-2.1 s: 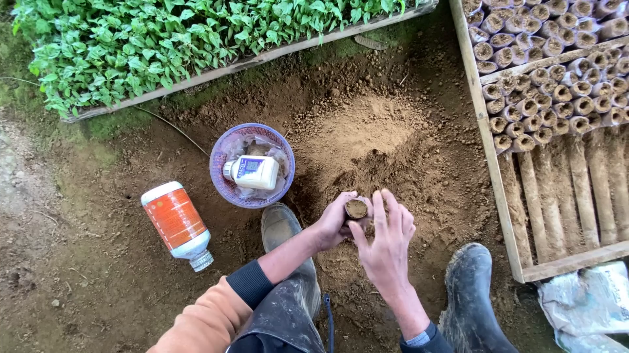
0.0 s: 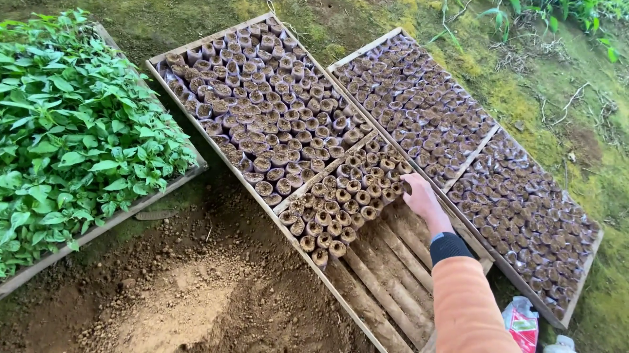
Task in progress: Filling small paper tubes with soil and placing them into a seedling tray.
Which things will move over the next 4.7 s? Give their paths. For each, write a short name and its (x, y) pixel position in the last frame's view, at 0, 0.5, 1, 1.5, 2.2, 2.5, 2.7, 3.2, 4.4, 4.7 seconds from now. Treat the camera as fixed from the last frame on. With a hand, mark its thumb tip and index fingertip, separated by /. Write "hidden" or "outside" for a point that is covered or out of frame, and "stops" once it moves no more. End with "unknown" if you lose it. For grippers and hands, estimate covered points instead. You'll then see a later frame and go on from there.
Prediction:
right hand: (405, 195)/(400, 178) (404, 196)/(404, 186) (370, 264)/(375, 254) outside outside outside outside outside outside outside

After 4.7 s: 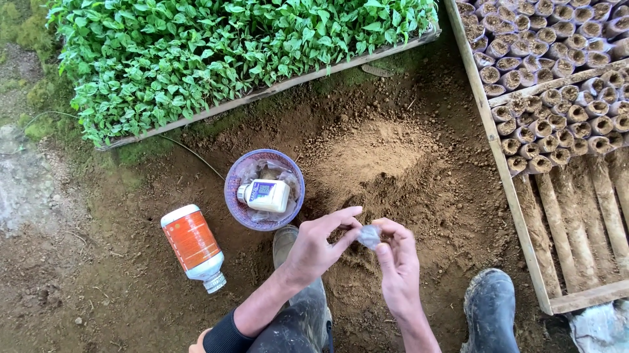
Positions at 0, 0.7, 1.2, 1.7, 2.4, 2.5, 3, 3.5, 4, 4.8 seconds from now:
small translucent seedling tube: (369, 236) (365, 238) (365, 239) (362, 236) (356, 240) (357, 241) (363, 233) (354, 253) (340, 232) (373, 241)
left hand: (357, 237)/(357, 225) (358, 247)/(349, 210) (360, 253)/(351, 221) (354, 246)/(346, 200) (351, 240)/(351, 210) (354, 241)/(352, 209) (356, 244)/(354, 208) (349, 248)/(340, 206) (341, 267)/(346, 230) (382, 275)/(385, 242)
right hand: (377, 245)/(376, 234) (378, 238)/(371, 236) (378, 239)/(370, 237) (376, 237)/(369, 234) (366, 242)/(361, 240) (366, 242)/(361, 239) (363, 241)/(364, 221) (348, 276)/(359, 215) (350, 245)/(380, 218) (378, 255)/(378, 224)

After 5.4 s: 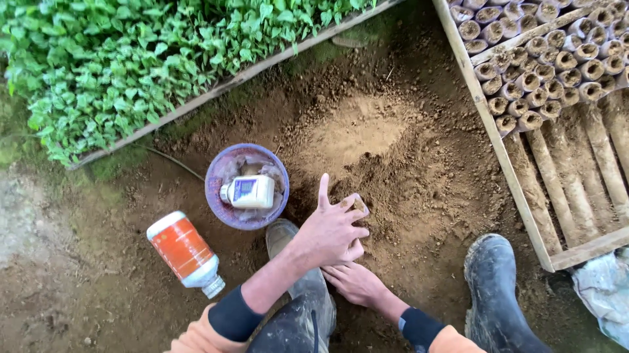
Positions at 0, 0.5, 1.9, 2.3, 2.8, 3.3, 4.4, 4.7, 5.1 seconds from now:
left hand: (353, 240)/(359, 232) (346, 243)/(353, 235) (352, 236)/(346, 223) (349, 233)/(346, 222) (347, 231)/(350, 216) (350, 232)/(345, 219) (346, 233)/(340, 223) (346, 230)/(346, 221) (345, 234)/(335, 227)
right hand: (338, 279)/(327, 268) (357, 242)/(363, 241) (375, 226)/(371, 197) (361, 208)/(360, 192) (363, 228)/(356, 196) (368, 216)/(360, 188) (355, 207)/(360, 188) (359, 226)/(367, 190) (363, 225)/(380, 193)

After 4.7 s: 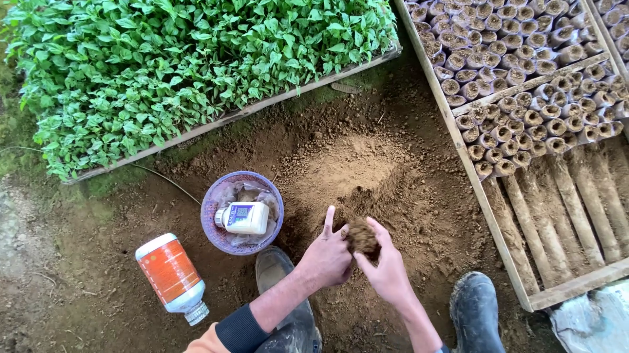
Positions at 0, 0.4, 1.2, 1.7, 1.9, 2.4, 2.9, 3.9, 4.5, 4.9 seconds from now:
small translucent seedling tube: (350, 235) (347, 232) (345, 239) (346, 237) (346, 238) (343, 238) (356, 238) (338, 241) (343, 243) (349, 242)
left hand: (346, 260)/(346, 251) (345, 263)/(335, 256) (342, 258)/(341, 257) (344, 264)/(339, 253) (346, 266)/(340, 255) (343, 261)/(340, 251) (339, 237)/(353, 248) (335, 224)/(351, 231) (340, 227)/(349, 240) (346, 229)/(359, 237)
right hand: (359, 256)/(367, 221) (361, 255)/(379, 225) (360, 255)/(350, 227) (341, 244)/(352, 224) (360, 245)/(363, 223) (357, 256)/(346, 224) (365, 242)/(369, 232) (360, 246)/(372, 221) (344, 255)/(347, 234) (345, 264)/(352, 233)

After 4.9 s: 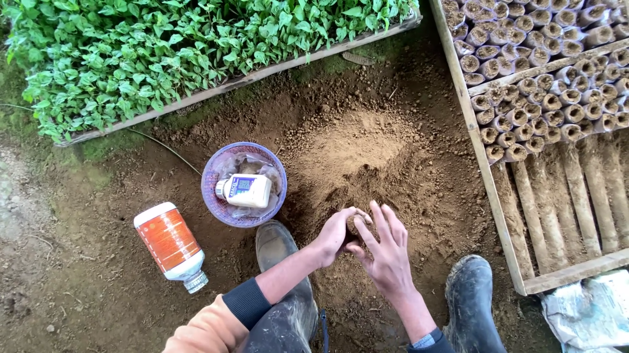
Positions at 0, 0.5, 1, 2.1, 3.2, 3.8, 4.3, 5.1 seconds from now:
right hand: (351, 248)/(360, 216) (351, 255)/(355, 221) (350, 248)/(358, 216) (350, 243)/(354, 219) (342, 256)/(350, 220) (340, 251)/(347, 224) (376, 229)/(382, 207) (351, 244)/(368, 214)

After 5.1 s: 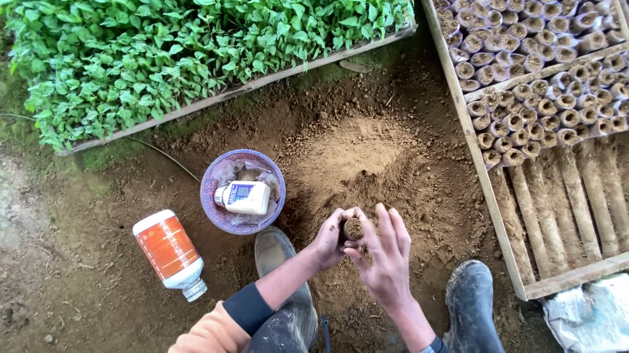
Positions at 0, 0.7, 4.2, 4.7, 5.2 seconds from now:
small translucent seedling tube: (353, 229) (353, 235) outside outside hidden
right hand: (347, 249)/(364, 220) (354, 252)/(363, 216) outside outside (438, 202)/(452, 189)

